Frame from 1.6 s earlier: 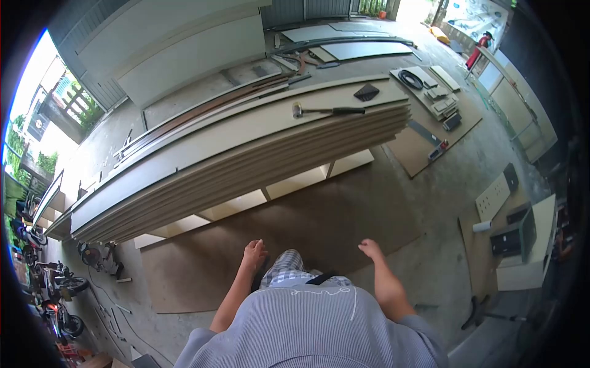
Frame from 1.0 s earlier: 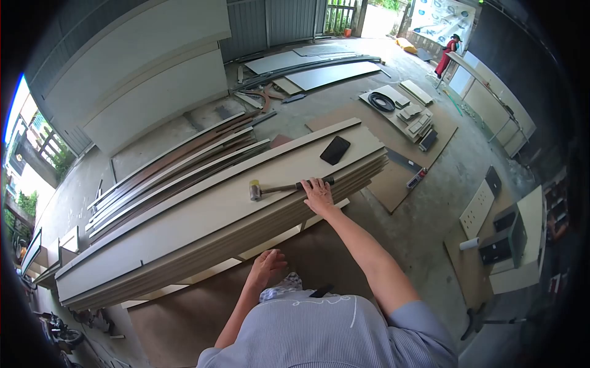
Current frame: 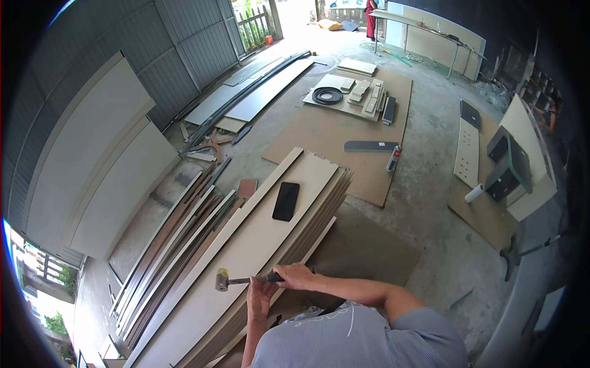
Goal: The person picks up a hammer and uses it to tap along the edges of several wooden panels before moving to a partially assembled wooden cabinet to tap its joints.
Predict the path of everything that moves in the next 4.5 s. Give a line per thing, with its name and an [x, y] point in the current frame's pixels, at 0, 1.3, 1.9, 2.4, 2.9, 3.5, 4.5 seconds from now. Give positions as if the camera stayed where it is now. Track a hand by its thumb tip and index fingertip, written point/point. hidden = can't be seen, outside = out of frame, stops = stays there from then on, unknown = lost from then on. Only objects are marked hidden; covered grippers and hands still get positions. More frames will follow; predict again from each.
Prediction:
metal mallet hammer with black grip: [259, 279] [351, 174] [349, 165] [338, 153] [340, 125] [308, 121] [275, 128]
left hand: [251, 279]/[262, 274] [343, 149]/[349, 150] [340, 138]/[346, 139] [325, 134]/[329, 132] [326, 105]/[330, 103] [297, 105]/[299, 102] [274, 109]/[270, 110]
right hand: [280, 284]/[280, 272] [385, 166]/[383, 161] [379, 144]/[376, 141] [356, 124]/[350, 125] [346, 98]/[341, 101] [314, 94]/[308, 97] [262, 104]/[261, 112]

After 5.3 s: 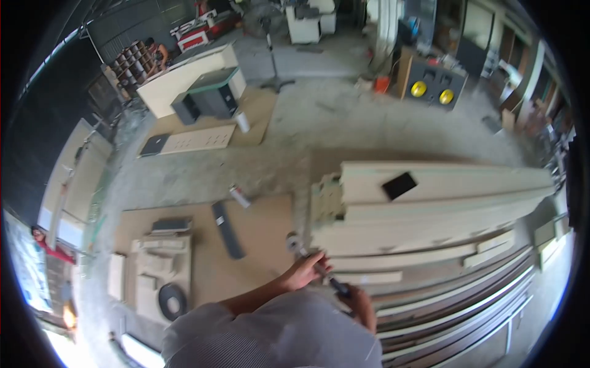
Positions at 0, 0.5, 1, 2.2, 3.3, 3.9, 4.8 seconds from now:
metal mallet hammer with black grip: [319, 268] [294, 255] [319, 257] [379, 232] [369, 242] [368, 234] [382, 236]
left hand: [320, 251]/[325, 257] [290, 239]/[296, 247] [321, 238]/[325, 248] [384, 218]/[383, 225] [324, 256]/[325, 261] [325, 257]/[327, 268] [373, 239]/[372, 247]
right hand: [338, 296]/[344, 287] [319, 282]/[326, 272] [333, 288]/[339, 282] [384, 262]/[390, 261] [352, 249]/[352, 252] [336, 243]/[336, 247] [382, 264]/[384, 266]

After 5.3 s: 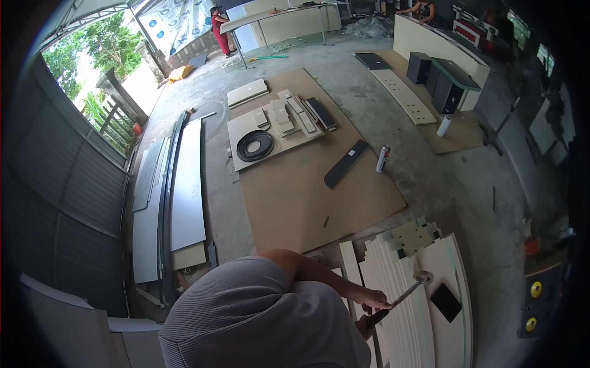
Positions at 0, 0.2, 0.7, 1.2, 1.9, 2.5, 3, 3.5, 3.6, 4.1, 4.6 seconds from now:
metal mallet hammer with black grip: [395, 303] [396, 304] [401, 306] [408, 362] [401, 365] outside outside outside outside outside hidden
left hand: [392, 306]/[382, 310] [397, 306]/[387, 309] [413, 306]/[405, 308] outside/[408, 365] outside/[403, 367] outside outside outside outside outside unknown
right hand: [365, 316]/[366, 317] [367, 316]/[368, 316] [368, 322]/[371, 322] [377, 363]/[375, 363] [373, 367]/outside outside outside outside outside outside unknown

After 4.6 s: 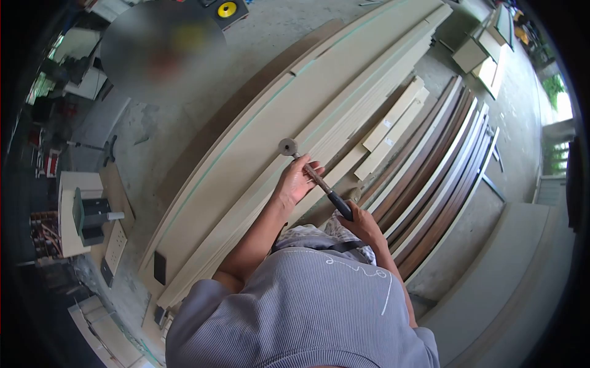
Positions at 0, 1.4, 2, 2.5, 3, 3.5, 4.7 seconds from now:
metal mallet hammer with black grip: [319, 181] [426, 113] [441, 60] [441, 52] [457, 32] [464, 24] [476, 13]
left hand: [306, 156]/[309, 159] [421, 90]/[420, 94] [427, 45]/[429, 49] [421, 41]/[424, 45] [445, 19]/[446, 22] [453, 14]/[454, 17] [470, 3]/[470, 6]
right hand: [341, 218]/[346, 206] [440, 149]/[439, 141] [460, 79]/[456, 78] [463, 66]/[458, 63] [474, 50]/[471, 48] [479, 38]/[477, 38] [485, 27]/[484, 27]

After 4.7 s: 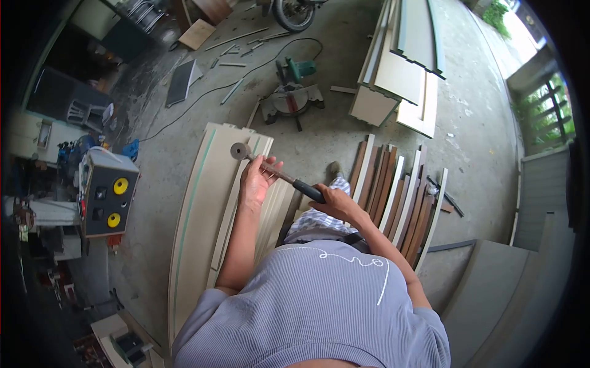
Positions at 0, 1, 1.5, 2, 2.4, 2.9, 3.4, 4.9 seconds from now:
metal mallet hammer with black grip: [283, 176] [339, 99] [387, 95] [432, 61] [482, 73] [505, 80] [483, 54] [458, 8]
left hand: [259, 156]/[264, 158] [320, 81]/[324, 86] [378, 69]/[380, 77] [438, 37]/[433, 44] [488, 59]/[484, 61] [500, 67]/[501, 72] [472, 46]/[472, 50] [455, 6]/[454, 8]
right hand: [314, 205]/[317, 192] [364, 123]/[365, 119] [400, 129]/[401, 125] [438, 94]/[438, 92] [486, 99]/[485, 91] [517, 98]/[513, 94] [498, 64]/[492, 61] [471, 18]/[466, 17]

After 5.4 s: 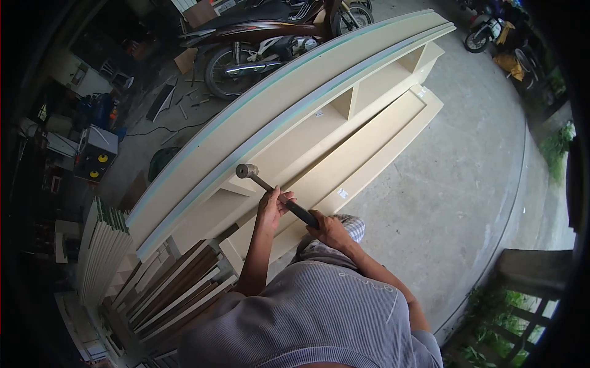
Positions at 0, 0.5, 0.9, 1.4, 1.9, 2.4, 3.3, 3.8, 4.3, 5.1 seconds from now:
metal mallet hammer with black grip: [279, 197] [359, 111] [380, 77] [385, 80] [411, 77] [457, 70] [450, 41] [444, 39] [448, 37] [470, 28]
left hand: [277, 187]/[282, 192] [357, 102]/[359, 108] [377, 70]/[378, 76] [381, 73]/[381, 79] [407, 74]/[408, 79] [456, 67]/[456, 72] [447, 38]/[448, 42] [441, 35]/[442, 39] [446, 34]/[445, 37] [466, 34]/[462, 34]
right hand: [310, 229]/[311, 213] [381, 146]/[382, 136] [403, 101]/[401, 97] [409, 101]/[405, 97] [437, 98]/[431, 94] [476, 91]/[470, 87] [468, 55]/[463, 53] [461, 50]/[456, 49] [464, 49]/[462, 51] [473, 32]/[471, 32]

